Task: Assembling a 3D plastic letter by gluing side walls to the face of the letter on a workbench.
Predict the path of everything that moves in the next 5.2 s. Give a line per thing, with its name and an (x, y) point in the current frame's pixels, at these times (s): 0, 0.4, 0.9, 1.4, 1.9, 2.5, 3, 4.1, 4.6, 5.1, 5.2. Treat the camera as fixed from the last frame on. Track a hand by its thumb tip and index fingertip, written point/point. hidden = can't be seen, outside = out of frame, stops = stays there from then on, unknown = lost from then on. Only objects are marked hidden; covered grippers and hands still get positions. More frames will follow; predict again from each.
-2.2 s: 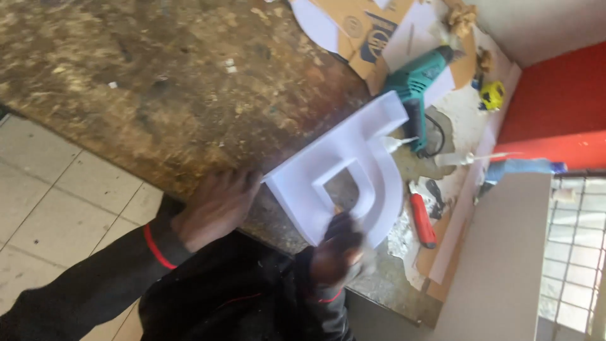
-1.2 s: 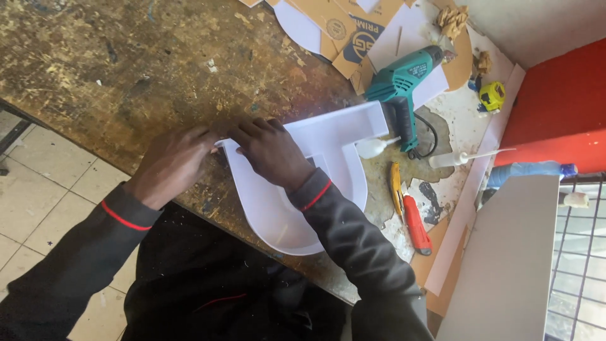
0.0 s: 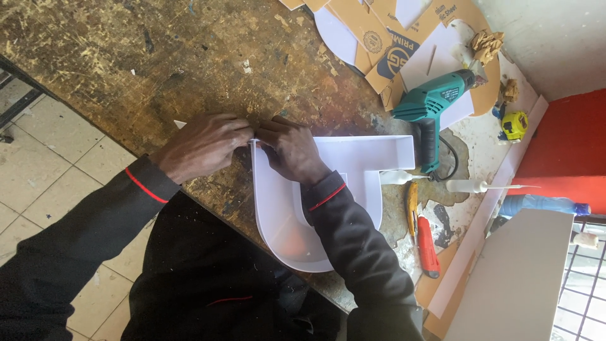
white plastic letter P: (331, 170) (330, 170) (339, 174) (327, 180) (337, 174) (302, 176) (295, 158) hidden hidden hidden (283, 106)
short white plastic offcut: (201, 132) (207, 108) (214, 128) stops
yellow cutter: (412, 209) (412, 209) (412, 209) (412, 209) (412, 209) (412, 209) (412, 209) (412, 209) (396, 190) (385, 189) (385, 189)
red utility knife: (427, 245) (427, 245) (427, 245) (427, 245) (427, 245) (427, 245) (427, 245) (427, 245) (417, 222) (405, 207) (405, 207)
small glue bottle with short nozzle: (397, 177) (397, 177) (397, 177) (397, 177) (397, 177) (397, 177) (397, 177) (453, 213) stops
left hand: (231, 144)/(247, 140) (222, 137)/(241, 129) (262, 150)/(269, 124) (241, 151)/(249, 143) (222, 135)/(227, 137) (275, 174)/(282, 153) (250, 168)/(242, 128) unknown
right hand: (254, 140)/(257, 145) (253, 144)/(256, 148) (266, 146)/(254, 138) (363, 206)/(366, 191) (373, 211)/(379, 197) (362, 188)/(366, 175) (377, 183)/(376, 172) (445, 212)/(474, 215) (412, 241)/(434, 229) (408, 258)/(443, 257) (413, 260)/(446, 257)

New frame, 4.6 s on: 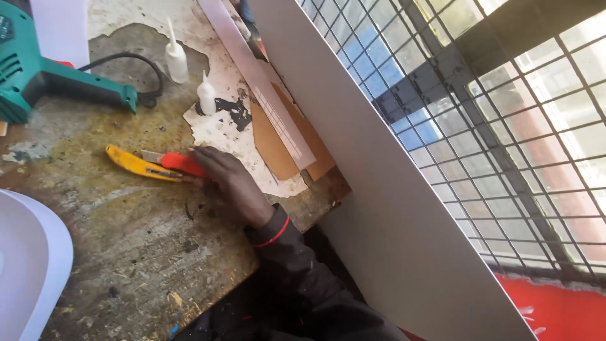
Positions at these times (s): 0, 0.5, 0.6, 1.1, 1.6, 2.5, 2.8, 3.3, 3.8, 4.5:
red utility knife: (184, 165) (161, 170) stops
teal heat gun: (21, 68) (21, 68) (21, 68) (13, 60) outside outside stops
flat metal file: hidden hidden hidden hidden outside outside outside (114, 184) (67, 263) (32, 277)
long white plastic strip: (258, 83) (220, 57) (212, 52) (204, 86) stops
brown paper-backed sheet piece: (282, 140) (277, 142) (274, 142) (273, 155) stops
right hand: (207, 177)/(201, 148) (241, 175)/(258, 132) (241, 174)/(253, 134) (102, 102)/(91, 70) (87, 64)/(81, 43) outside outside (117, 229)/(100, 208) (115, 276)/(110, 240) (95, 298)/(83, 266)

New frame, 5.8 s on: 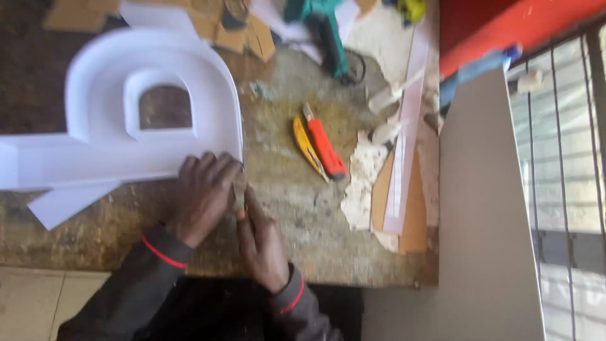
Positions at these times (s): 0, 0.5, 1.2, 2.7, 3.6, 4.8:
white plastic letter P: (137, 118) (138, 114) (134, 116) (96, 118) (105, 106) (108, 111)
flat metal file: (241, 175) (243, 174) (241, 143) (224, 146) (229, 135) (233, 131)
left hand: (231, 181)/(239, 174) (226, 179)/(239, 172) (223, 174)/(235, 169) (213, 162)/(214, 168) (215, 158)/(217, 163) (210, 170)/(220, 174)
right hand: (237, 208)/(243, 180) (241, 206)/(245, 178) (238, 193)/(241, 166) (225, 214)/(225, 179) (231, 210)/(233, 175) (230, 201)/(231, 167)

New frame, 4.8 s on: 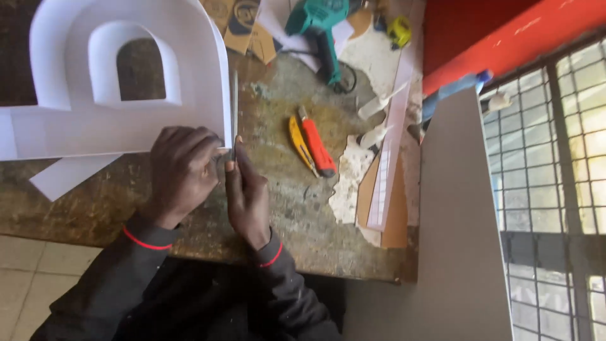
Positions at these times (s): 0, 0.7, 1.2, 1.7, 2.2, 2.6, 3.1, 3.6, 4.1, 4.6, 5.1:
white plastic letter P: (118, 85) (71, 100) (68, 100) (47, 98) (54, 78) (76, 79) (93, 80) (96, 85) (109, 87) (99, 77) (95, 80)
flat metal file: (235, 114) (263, 151) (197, 168) (186, 168) (183, 141) (190, 134) (203, 138) (206, 144) (218, 142) (214, 137) (214, 133)
left hand: (210, 152)/(219, 155) (172, 181)/(187, 188) (176, 185)/(187, 190) (166, 182)/(182, 184) (181, 152)/(181, 158) (174, 142)/(185, 155) (193, 139)/(199, 149) (200, 135)/(200, 136) (212, 135)/(207, 138) (199, 134)/(205, 150) (201, 147)/(206, 158)
right hand: (229, 177)/(230, 149) (249, 205)/(250, 177) (207, 237)/(204, 203) (195, 232)/(197, 196) (190, 214)/(194, 178) (200, 194)/(206, 157) (211, 185)/(214, 152) (216, 182)/(213, 157) (216, 217)/(217, 188) (221, 181)/(222, 147) (223, 188)/(227, 155)

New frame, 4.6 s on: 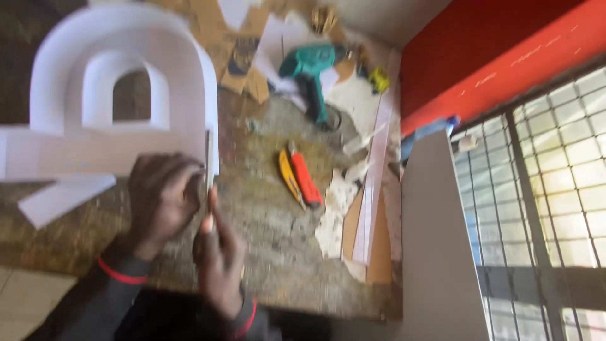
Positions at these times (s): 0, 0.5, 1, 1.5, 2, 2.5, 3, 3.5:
white plastic letter P: (114, 109) (109, 112) (125, 131) (97, 147) (95, 150) (98, 150) (88, 151) (90, 147)
flat metal file: (209, 168) (209, 164) (240, 170) (234, 219) (240, 195) (215, 214) (230, 192) (229, 180)
left hand: (196, 164)/(200, 179) (196, 176)/(200, 186) (175, 218)/(188, 227) (171, 249)/(174, 241) (163, 240)/(171, 245) (181, 245)/(175, 243) (166, 235)/(174, 241) (161, 234)/(167, 244)
right hand: (212, 207)/(215, 177) (213, 215)/(219, 185) (220, 231)/(221, 205) (194, 261)/(188, 257) (209, 249)/(208, 231) (189, 266)/(185, 253) (209, 247)/(207, 232) (222, 238)/(257, 203)

